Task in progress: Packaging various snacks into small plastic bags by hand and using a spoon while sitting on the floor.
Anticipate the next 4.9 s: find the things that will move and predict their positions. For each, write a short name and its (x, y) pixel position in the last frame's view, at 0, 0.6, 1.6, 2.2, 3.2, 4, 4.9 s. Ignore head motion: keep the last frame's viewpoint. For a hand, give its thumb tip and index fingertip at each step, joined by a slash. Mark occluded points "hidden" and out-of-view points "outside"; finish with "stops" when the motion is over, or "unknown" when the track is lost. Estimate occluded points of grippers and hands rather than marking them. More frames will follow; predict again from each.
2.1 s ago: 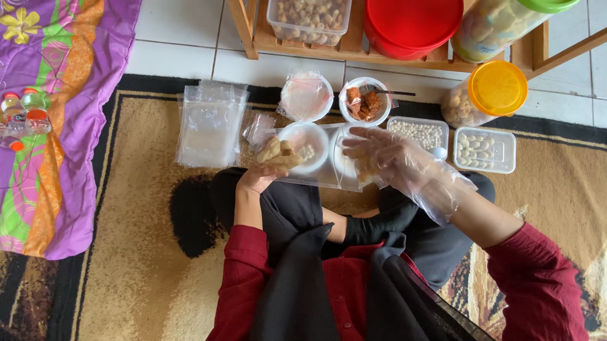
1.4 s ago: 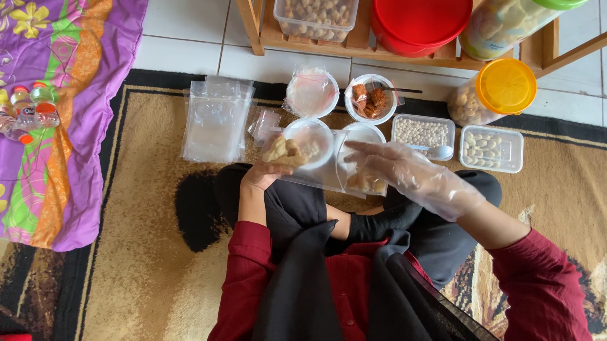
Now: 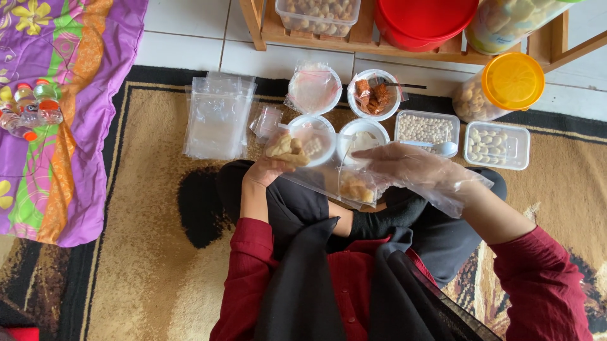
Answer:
clear zip bag with snacks: (321, 166) (316, 163) (316, 163) (318, 162) (320, 163) (323, 157) (397, 176)
handful of golden puffed snacks: (356, 188) (349, 176) (347, 175) (347, 174) (337, 173) (315, 160) (371, 176)
left hand: (285, 165)/(285, 133) (283, 159)/(285, 131) (283, 162)/(284, 133) (286, 159)/(286, 131) (280, 157)/(289, 130) (280, 152)/(284, 129) (348, 172)/(343, 124)
right hand: (371, 164)/(351, 151) (373, 170)/(343, 160) (367, 162)/(357, 158) (359, 168)/(348, 160) (347, 168)/(335, 169) (334, 160)/(322, 156) (397, 194)/(386, 183)

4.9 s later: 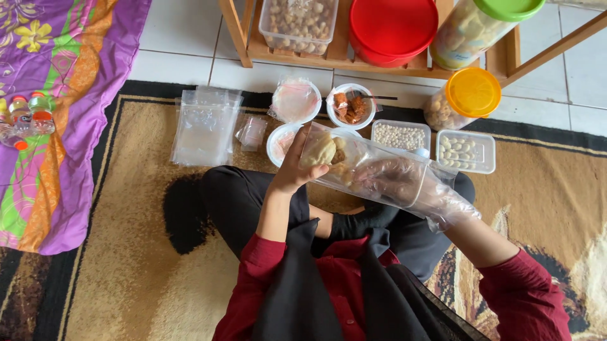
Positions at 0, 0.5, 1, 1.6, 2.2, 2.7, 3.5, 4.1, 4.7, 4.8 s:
clear zip bag with snacks: (365, 169) (405, 180) (417, 193) (424, 205) (408, 201) (405, 198) (391, 186) (262, 148) (240, 141) (241, 141)
handful of golden puffed snacks: (341, 169) (374, 164) (385, 176) (392, 180) (397, 175) (387, 169) (370, 162) (235, 139) (216, 130) (218, 128)
left hand: (321, 167)/(316, 124) (359, 172)/(352, 129) (366, 193)/(364, 135) (382, 208)/(366, 143) (390, 191)/(341, 151) (381, 176)/(338, 153) (361, 168)/(324, 153) (228, 140)/(222, 138) (208, 132)/(209, 126) (212, 132)/(213, 127)
right hand: (364, 184)/(355, 175) (397, 193)/(385, 162) (406, 222)/(409, 169) (408, 213)/(415, 189) (411, 224)/(410, 201) (389, 230)/(390, 198) (389, 218)/(376, 184) (372, 163)/(361, 155) (298, 153)/(296, 150) (293, 153)/(293, 150)

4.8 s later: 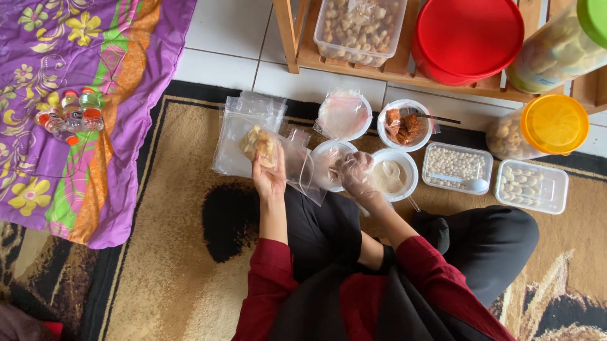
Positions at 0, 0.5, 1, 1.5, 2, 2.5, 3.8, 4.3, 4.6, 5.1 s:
clear zip bag with snacks: (285, 159) (308, 157) (374, 184) (418, 216) (425, 228) (424, 221) (298, 152) stops
handful of golden puffed snacks: (263, 145) (287, 147) (347, 161) (382, 184) (397, 200) (398, 194) (282, 139) stops
small portion of white ball snacks: (354, 176) (367, 176) (390, 202) (419, 236) (402, 231) (406, 228) (292, 160) stops
small sachet of red chili seasoning: hidden hidden hidden hidden (353, 184) hidden hidden hidden (347, 168) hidden
left hand: (257, 150)/(258, 142) (279, 150)/(266, 149) (336, 164)/(320, 158) (360, 184)/(344, 176) (390, 205)/(354, 181) (402, 208)/(344, 176) (282, 148)/(274, 138) stops
right hand: (334, 169)/(334, 165) (362, 179)/(367, 166) (417, 221)/(426, 224) (425, 258)/(426, 223) (411, 258)/(411, 229) (419, 238)/(414, 221) (335, 167)/(333, 164) (332, 173)/(336, 153) (343, 175)/(358, 141) (348, 159)/(353, 158)

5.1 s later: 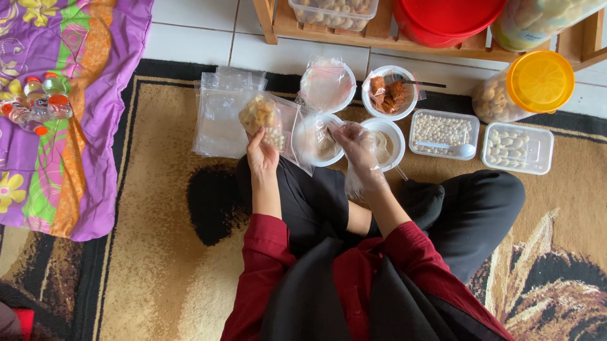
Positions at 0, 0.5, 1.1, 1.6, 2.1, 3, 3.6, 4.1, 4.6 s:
clear zip bag with snacks: (280, 129) (279, 128) (278, 129) (279, 129) (305, 133) (394, 155) (401, 160) (402, 164) (394, 165)
handful of golden puffed snacks: (263, 114) (262, 112) (260, 113) (262, 115) (285, 117) (376, 142) (385, 148) (386, 150) (375, 149)
small portion of white ball snacks: (274, 137) (274, 137) (273, 137) (273, 139) (296, 141) (383, 166) (391, 173) (392, 175) (380, 174)
small sachet of red chili seasoning: hidden hidden hidden hidden (366, 139) (486, 185) (491, 194) (509, 184) (466, 202)
left hand: (263, 124)/(249, 114) (262, 124)/(249, 115) (261, 125)/(250, 115) (262, 125)/(250, 115) (287, 129)/(253, 123) (374, 148)/(324, 145) (384, 152)/(332, 149) (384, 157)/(333, 151) (373, 157)/(356, 145)
right hand: (329, 131)/(335, 130) (323, 150)/(317, 149) (312, 144)/(318, 145) (320, 137)/(323, 140) (373, 136)/(371, 131) (485, 195)/(499, 184) (479, 195)/(490, 191) (517, 197)/(525, 191) (475, 205)/(474, 201)

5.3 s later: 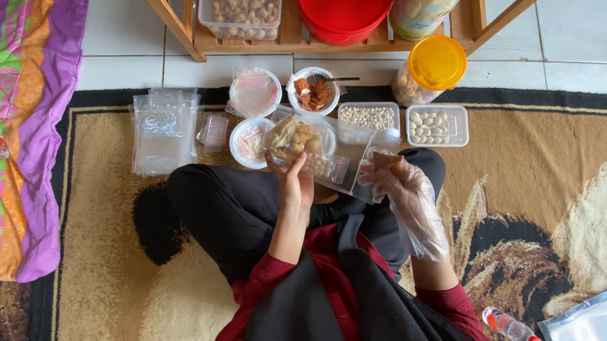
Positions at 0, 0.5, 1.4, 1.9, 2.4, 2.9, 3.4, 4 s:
clear zip bag with snacks: (327, 153) (324, 156) (337, 159) (344, 161) (338, 169) (326, 170) (318, 170) (310, 168)
handful of golden puffed snacks: (305, 141) (303, 143) (310, 144) (320, 149) (313, 155) (300, 158) (293, 158) (286, 157)
small portion of white ball snacks: (320, 166) (315, 168) (332, 172) (337, 176) hidden hidden hidden hidden
small sachet of red chili seasoning: (384, 162) (366, 187) (363, 177) (361, 170) (348, 171) (335, 174) (314, 170) (303, 164)
left hand: (303, 150)/(265, 147) (301, 153)/(261, 146) (313, 159)/(275, 148) (320, 166)/(280, 153) (311, 172)/(296, 154) (307, 172)/(294, 153) (304, 173)/(293, 162) (291, 170)/(282, 157)
right hand: (371, 163)/(365, 168) (361, 183)/(352, 158) (369, 181)/(356, 170) (372, 180)/(354, 145) (348, 194)/(335, 165) (331, 182)/(328, 177) (313, 170)/(307, 175) (311, 180)/(303, 172)

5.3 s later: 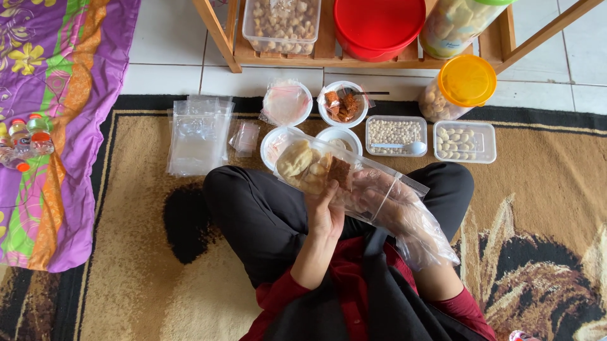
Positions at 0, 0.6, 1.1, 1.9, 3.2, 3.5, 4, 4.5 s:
clear zip bag with snacks: (346, 177) (351, 176) (334, 175) (337, 173) (325, 158) (354, 154) (400, 161) (326, 153)
handful of golden puffed snacks: (319, 168) (324, 165) (303, 167) (308, 165) hidden hidden hidden hidden
small portion of white ball snacks: hidden hidden (329, 187) (331, 186) (322, 170) (355, 174) hidden hidden
small sachet of red chili seasoning: (340, 172) (345, 171) (329, 160) (333, 162) (312, 145) (342, 151) (377, 166) (306, 153)
left hand: (336, 180)/(317, 161) (331, 176)/(317, 162) (317, 175)/(309, 169) (325, 179)/(312, 167) (315, 161)/(311, 153) (348, 173)/(352, 172) (338, 177)/(315, 159) (276, 174)/(285, 167)
right hand: (362, 193)/(354, 174) (375, 197)/(358, 179) (377, 198)/(369, 187) (368, 200)/(356, 201) (342, 215)/(380, 164) (383, 168)/(389, 166) (437, 154)/(440, 155) (399, 158)/(375, 153)

